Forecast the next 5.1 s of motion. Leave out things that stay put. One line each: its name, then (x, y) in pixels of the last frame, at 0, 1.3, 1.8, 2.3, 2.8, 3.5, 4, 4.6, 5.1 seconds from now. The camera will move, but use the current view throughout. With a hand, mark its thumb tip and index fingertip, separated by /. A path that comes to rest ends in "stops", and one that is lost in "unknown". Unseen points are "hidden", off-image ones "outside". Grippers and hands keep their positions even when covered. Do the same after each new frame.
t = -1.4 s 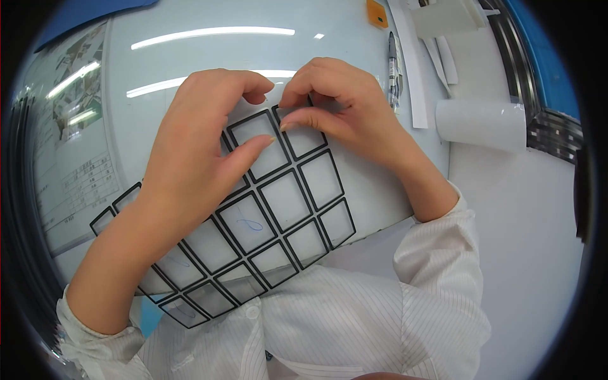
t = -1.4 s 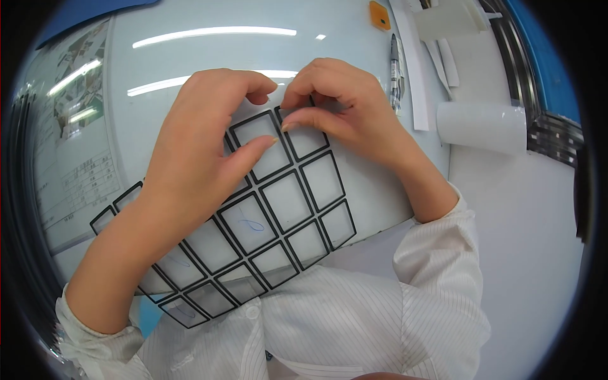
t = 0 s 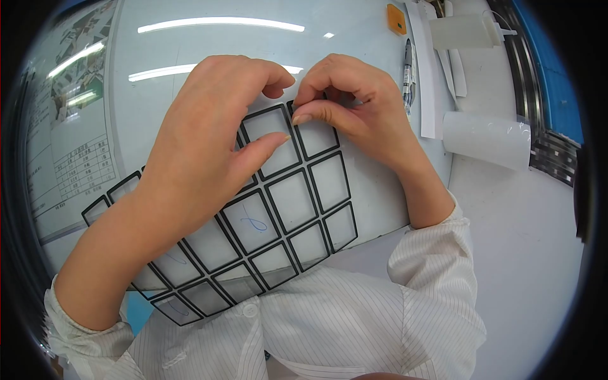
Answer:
clear sheet with black frame grid and blue pen marks: (232, 231) (228, 233) (230, 244) (227, 234) (234, 230) (231, 239) (231, 233) (252, 207) (253, 204)
left hand: (266, 137)/(284, 85) (263, 111)/(274, 76) (237, 107)/(262, 74) (258, 60)/(264, 47) (266, 49)/(269, 38) (275, 41)/(278, 30) (280, 42)/(284, 30) (279, 43)/(283, 30) (275, 39)/(280, 27)
right hand: (297, 114)/(305, 103) (306, 97)/(311, 89) (286, 211)/(281, 182) (267, 219)/(261, 192) (277, 221)/(263, 191) (211, 269)/(168, 250) (196, 266)/(158, 245) (208, 283)/(197, 270) (230, 297)/(228, 283)

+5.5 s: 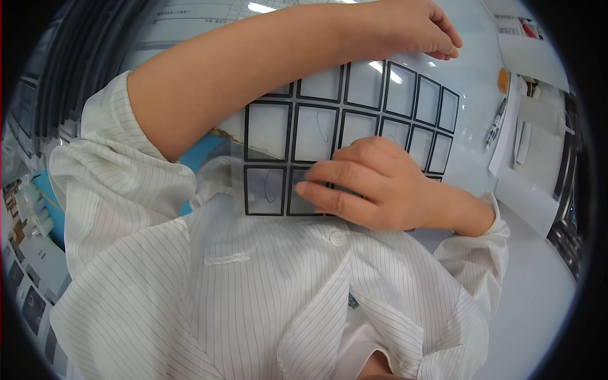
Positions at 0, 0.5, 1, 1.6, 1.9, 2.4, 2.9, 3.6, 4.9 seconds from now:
clear sheet with black frame grid and blue pen marks: (379, 142) (361, 129) (386, 128) (340, 131) (363, 128) (353, 129) (369, 135) (364, 130) (370, 120)
right hand: (321, 204)/(311, 187) (442, 106)/(448, 88) (456, 91)/(456, 86) (455, 90)/(457, 92) (481, 99)/(471, 95) (483, 120)/(495, 102) (471, 108)/(476, 93) (470, 101)/(472, 84) (474, 104)/(469, 91)

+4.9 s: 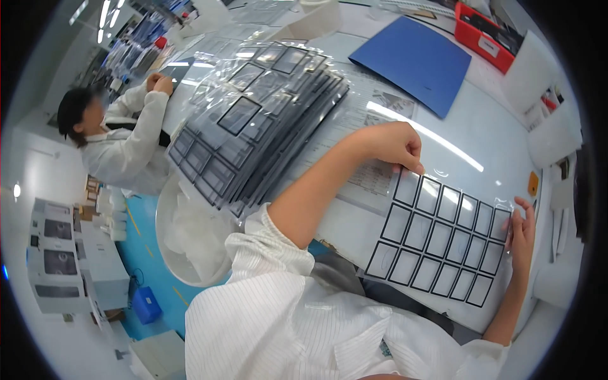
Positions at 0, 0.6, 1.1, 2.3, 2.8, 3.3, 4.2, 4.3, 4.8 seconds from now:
clear sheet with black frame grid and blue pen marks: (443, 241) (436, 227) (475, 197) (450, 141) stops
bunch of small black-framed clear panels: (251, 81) (251, 81) (251, 81) (265, 72) (294, 42) (302, 39) (223, 57) (227, 44) (235, 39)
left hand: (421, 173)/(407, 169) (405, 149)/(394, 152) (421, 135)/(416, 126) (398, 242)/(397, 228) (162, 151)/(160, 147) (194, 96)/(191, 87) (170, 94)/(173, 91) (171, 123)/(169, 123) (168, 153)/(174, 147)
right hand: (517, 209)/(514, 199) (493, 206)/(506, 185) (525, 170)/(540, 150) (239, 161)/(216, 117) (260, 44)/(266, 46) (272, 35)/(270, 33) (228, 85)/(222, 62) (233, 75)/(230, 51) (233, 68)/(233, 38)

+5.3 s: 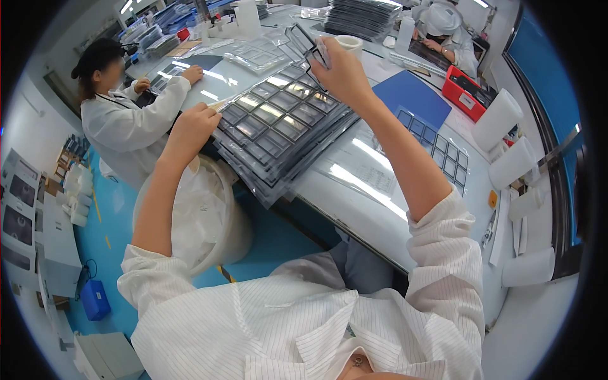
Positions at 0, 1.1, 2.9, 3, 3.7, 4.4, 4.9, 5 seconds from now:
clear sheet with black frame grid: (278, 107) (137, 86) (413, 264) (412, 264) (431, 261) stops
bunch of small black-framed clear panels: (304, 43) (259, 65) hidden hidden hidden hidden hidden hidden
left hand: (210, 126)/(219, 116) (98, 47)/(107, 42) (386, 212)/(391, 223) (385, 212)/(390, 224) (408, 185)/(398, 188) (406, 194)/(398, 187) stops
right hand: (310, 62)/(317, 41) (267, 86)/(270, 73) (461, 262)/(462, 254) (462, 262)/(463, 254) (430, 234)/(433, 226) (412, 216)/(417, 209) stops

